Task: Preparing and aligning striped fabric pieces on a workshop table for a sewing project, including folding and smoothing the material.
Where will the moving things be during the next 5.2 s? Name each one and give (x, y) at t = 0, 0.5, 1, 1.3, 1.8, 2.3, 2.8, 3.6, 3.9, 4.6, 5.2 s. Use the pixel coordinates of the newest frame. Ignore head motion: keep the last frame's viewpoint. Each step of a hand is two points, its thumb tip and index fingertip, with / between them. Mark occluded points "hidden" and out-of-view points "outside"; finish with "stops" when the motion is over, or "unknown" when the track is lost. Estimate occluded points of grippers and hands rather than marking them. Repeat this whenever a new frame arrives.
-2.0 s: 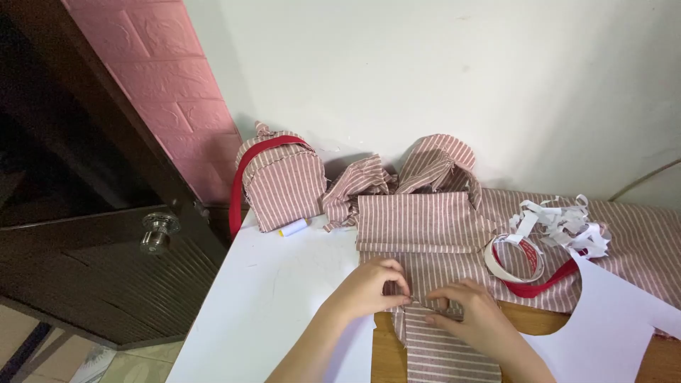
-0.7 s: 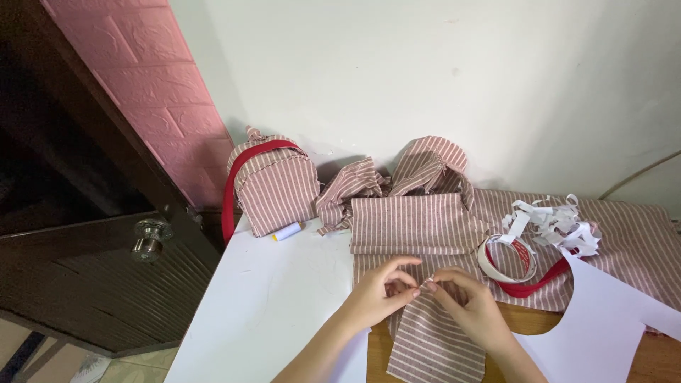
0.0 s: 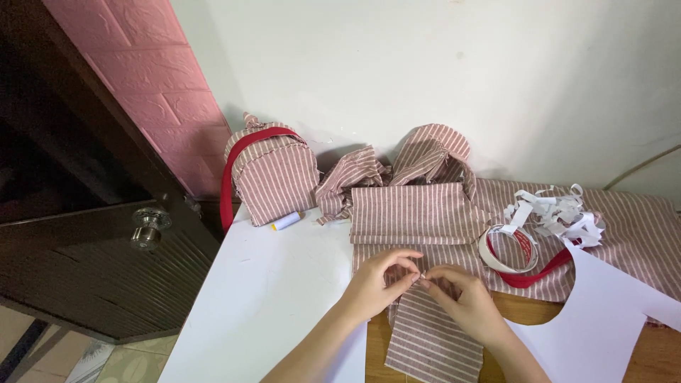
small rectangular striped fabric piece: (434, 337) (435, 340) (439, 349) (435, 334) (435, 336) (434, 338) (436, 332) (427, 328) (419, 324) stops
left hand: (414, 279)/(419, 254) (411, 270)/(409, 250) (443, 331)/(449, 320) (412, 282)/(418, 257) (411, 283)/(420, 262) (407, 270)/(410, 254) (398, 303)/(406, 302) (400, 295)/(400, 297) (396, 283)/(396, 286) (380, 251)/(378, 256) (353, 233)/(354, 233)
right hand: (424, 286)/(419, 282) (424, 287)/(420, 283) (425, 284)/(421, 282) (431, 281)/(424, 276) (423, 289)/(415, 279) (425, 290)/(419, 283) (429, 284)/(423, 285) (423, 296)/(441, 259) (411, 339)/(425, 321) (412, 342)/(427, 325) (412, 342)/(430, 325)

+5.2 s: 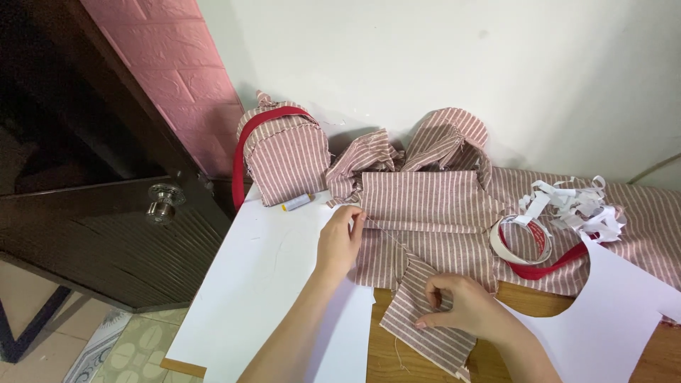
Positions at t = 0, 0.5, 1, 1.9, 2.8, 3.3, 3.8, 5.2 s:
small rectangular striped fabric piece: (424, 313) (424, 312) (430, 314) (430, 315) (431, 312) (431, 309) (442, 299) (447, 294)
left hand: (362, 217)/(363, 217) (320, 198)/(323, 198) (405, 245)/(405, 234) (387, 228)/(390, 223) (421, 258)/(423, 255) (407, 239)/(416, 243) (417, 266)/(411, 272) (352, 207)/(339, 195)
right hand: (416, 327)/(435, 311) (418, 326)/(435, 311) (425, 275)/(426, 266) (431, 277)/(428, 263) (436, 268)/(432, 261) (439, 264)/(434, 258) (456, 251)/(451, 246) (465, 246)/(463, 239)

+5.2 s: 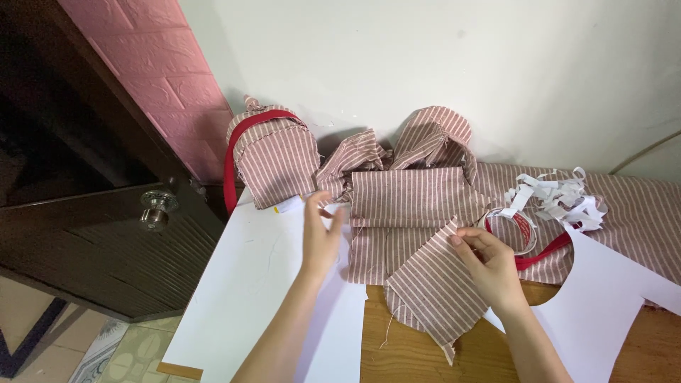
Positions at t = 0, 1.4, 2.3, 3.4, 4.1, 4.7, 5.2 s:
small rectangular striped fabric piece: (437, 287) (432, 296) (433, 288) (460, 270) (445, 273) (427, 252) (427, 249)
left hand: (342, 206)/(330, 195) (410, 259)/(415, 256) (408, 262)/(413, 252) (416, 290)/(417, 260) (422, 273)/(419, 282) (397, 236)/(390, 258) (402, 251)/(379, 201)
right hand: (453, 240)/(451, 234) (447, 265)/(435, 255) (453, 254)/(449, 231) (501, 224)/(503, 226) (489, 233)/(484, 229) (466, 243)/(463, 240) (480, 238)/(499, 198)

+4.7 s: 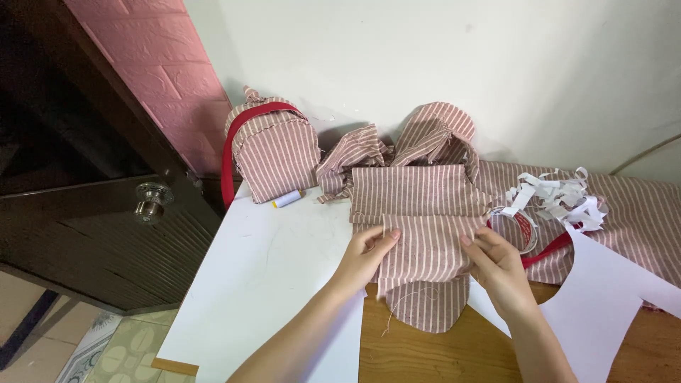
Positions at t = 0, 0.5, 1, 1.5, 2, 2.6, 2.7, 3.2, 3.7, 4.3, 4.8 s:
small rectangular striped fabric piece: (428, 250) (432, 245) (457, 251) (526, 299) (551, 287) (468, 263) (462, 262) (457, 259) (443, 262) (414, 249) (418, 247)
left hand: (399, 234)/(390, 256) (402, 248)/(380, 198) (408, 252)/(410, 215) (438, 266)/(447, 221) (469, 266)/(475, 214) (408, 253)/(396, 214) (407, 255)/(388, 217) (416, 269)/(373, 228) (406, 245)/(390, 223) (375, 212)/(375, 206) (390, 234)/(394, 215)
right hand: (466, 242)/(463, 238) (482, 236)/(502, 196) (470, 240)/(467, 228) (488, 236)/(496, 210) (499, 237)/(502, 206) (485, 236)/(494, 208) (485, 235)/(489, 214) (471, 240)/(467, 226) (455, 251)/(454, 234) (449, 245)/(450, 228) (438, 255)/(437, 239)

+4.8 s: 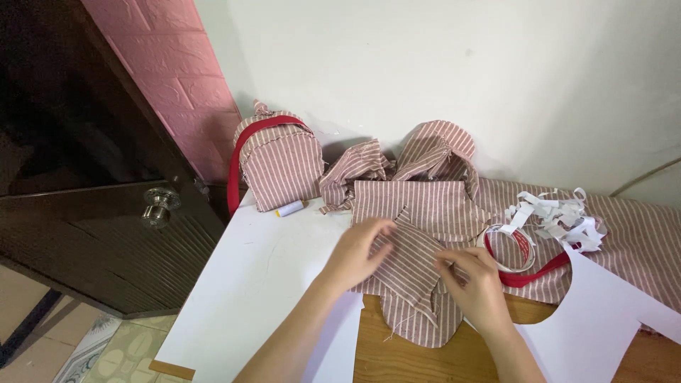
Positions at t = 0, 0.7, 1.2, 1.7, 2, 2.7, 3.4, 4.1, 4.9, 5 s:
thin white thread: hidden hidden hidden hidden hidden (447, 281) (453, 277) (458, 283) (465, 293) (466, 294)
left hand: (390, 247)/(394, 228) (390, 250)/(400, 237) (367, 223)/(367, 208) (399, 247)/(403, 236) (419, 269)/(423, 257) (436, 296)/(443, 285) (436, 304)/(437, 304) (439, 311)/(440, 311) (447, 331)/(448, 328) (448, 334)/(451, 330)
right hand: (437, 270)/(436, 254) (419, 289)/(416, 274) (412, 325)/(400, 305) (430, 293)/(423, 274) (434, 286)/(430, 267) (451, 274)/(451, 255) (472, 263)/(478, 244) (482, 260)/(491, 237) (491, 258)/(510, 241) (491, 261)/(506, 240)

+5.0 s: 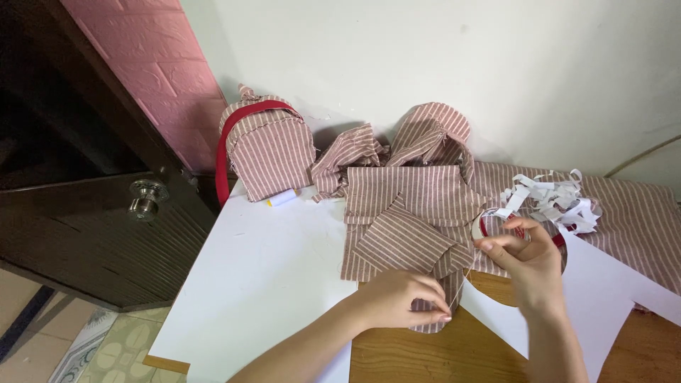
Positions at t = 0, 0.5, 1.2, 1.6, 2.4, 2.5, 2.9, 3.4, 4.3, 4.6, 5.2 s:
small rectangular striped fabric piece: (405, 243) (405, 243) (411, 250) (407, 252) (417, 251) (414, 248) (422, 245) (423, 248) (417, 252) stops
left hand: (445, 319)/(448, 315) (430, 268)/(432, 249) (382, 232)/(382, 218) (404, 252)/(408, 220) (405, 239)/(400, 248) (407, 233)/(402, 234) (410, 237)/(401, 217) (402, 238)/(413, 219) (394, 235)/(404, 224) (397, 238)/(408, 224) (402, 239)/(408, 228)
right hand: (487, 246)/(502, 224) (525, 248)/(512, 237) (484, 241)/(481, 239) (416, 250)/(417, 232) (415, 264)/(414, 232) (410, 266)/(412, 232) (409, 277)/(410, 237) (422, 249)/(437, 204) (443, 241)/(427, 224) (421, 249)/(420, 228) (421, 250)/(421, 232)

